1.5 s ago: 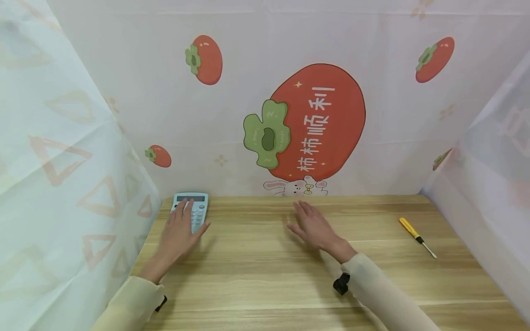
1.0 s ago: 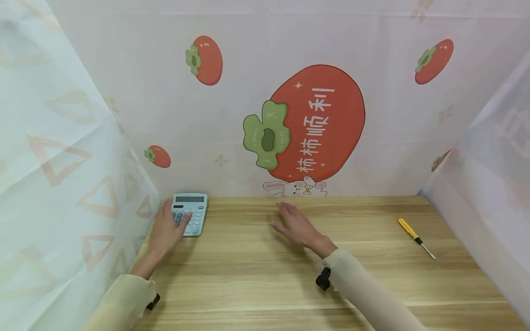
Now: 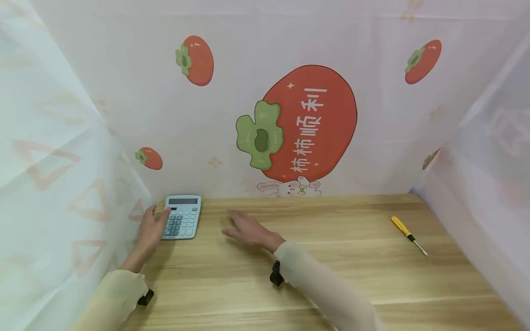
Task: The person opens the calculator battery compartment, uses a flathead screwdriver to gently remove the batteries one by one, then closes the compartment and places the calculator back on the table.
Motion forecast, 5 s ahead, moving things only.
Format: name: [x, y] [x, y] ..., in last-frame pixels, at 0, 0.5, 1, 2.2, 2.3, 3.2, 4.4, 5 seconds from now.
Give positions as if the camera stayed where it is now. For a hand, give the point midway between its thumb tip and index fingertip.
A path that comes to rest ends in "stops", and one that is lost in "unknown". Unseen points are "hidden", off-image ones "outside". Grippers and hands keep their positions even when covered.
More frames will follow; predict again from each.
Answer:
light blue calculator: [181, 217] [181, 217] [181, 217] [180, 218] [180, 218] [184, 221] [207, 218] [225, 221]
left hand: [154, 207] [154, 207] [154, 208] [158, 214] [158, 215] [161, 219] [185, 217] [203, 222]
right hand: [221, 221] [201, 220] [195, 216] [190, 218] [190, 218] [194, 220] [218, 218] [237, 220]

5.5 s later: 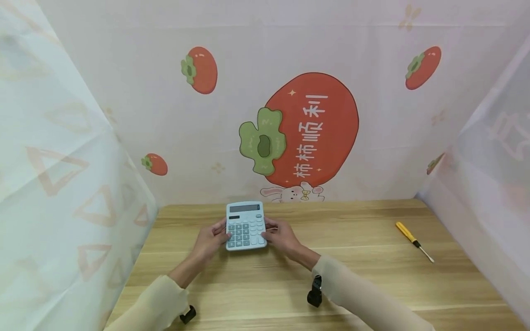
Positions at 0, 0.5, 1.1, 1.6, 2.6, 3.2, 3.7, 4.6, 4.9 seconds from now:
light blue calculator: [246, 226] [262, 229] [272, 236] [275, 240] stops
left hand: [225, 227] [241, 233] [252, 241] [254, 243] [254, 245] [254, 244] [255, 249] [262, 257] [262, 257]
right hand: [259, 225] [275, 230] [285, 237] [288, 241] [289, 244] [290, 242] [294, 232] [284, 222] [282, 222]

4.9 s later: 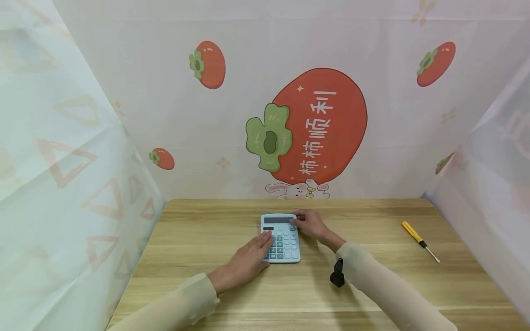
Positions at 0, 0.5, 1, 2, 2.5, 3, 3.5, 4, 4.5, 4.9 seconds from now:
light blue calculator: [280, 238] [280, 238] [279, 238] [280, 228] [279, 220] [275, 218] [273, 221] [275, 225] [277, 227] [281, 231]
left hand: [267, 253] [267, 252] [266, 253] [259, 238] [263, 229] [262, 225] [263, 227] [265, 235] stops
right hand: [287, 219] [285, 219] [285, 219] [289, 214] [288, 201] [290, 200] [287, 208] [286, 207] [283, 208] [282, 210]

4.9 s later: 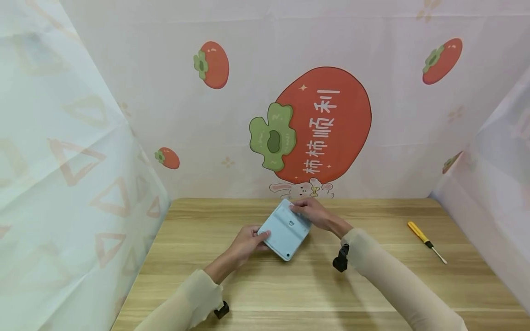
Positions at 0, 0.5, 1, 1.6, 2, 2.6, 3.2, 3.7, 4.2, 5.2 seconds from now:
light blue calculator: [285, 230] [289, 233] [288, 235] [286, 237] [285, 238] [285, 242] stops
small light blue battery cover: [294, 219] [294, 222] [290, 224] [287, 226] stops
left hand: [267, 234] [270, 245] [269, 253] [266, 255] [265, 253] [265, 253] [265, 254] [265, 254] [265, 245] [278, 236]
right hand: [286, 209] [282, 211] [277, 212] [272, 215] [271, 217] [271, 221] [272, 224] [273, 222] [276, 223] [280, 233]

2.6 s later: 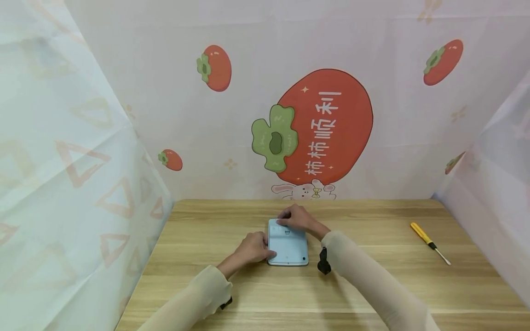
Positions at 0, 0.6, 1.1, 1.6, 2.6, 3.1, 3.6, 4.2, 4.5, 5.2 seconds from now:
left hand: [267, 254] [267, 255] [267, 255] [267, 246] [280, 237] stops
right hand: [274, 222] [274, 225] [275, 223] [278, 224] [283, 234] stops

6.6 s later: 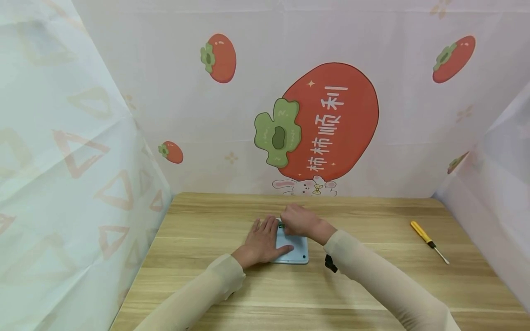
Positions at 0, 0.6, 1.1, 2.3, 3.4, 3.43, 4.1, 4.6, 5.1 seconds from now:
small light blue battery cover: [283, 222] [284, 221] [285, 219] [301, 211] [328, 209] [330, 209] [349, 208] [361, 204] [369, 206]
right hand: [284, 229] [283, 227] [281, 224] [297, 210] [324, 207] [325, 207] [345, 206] [357, 203] [366, 204]

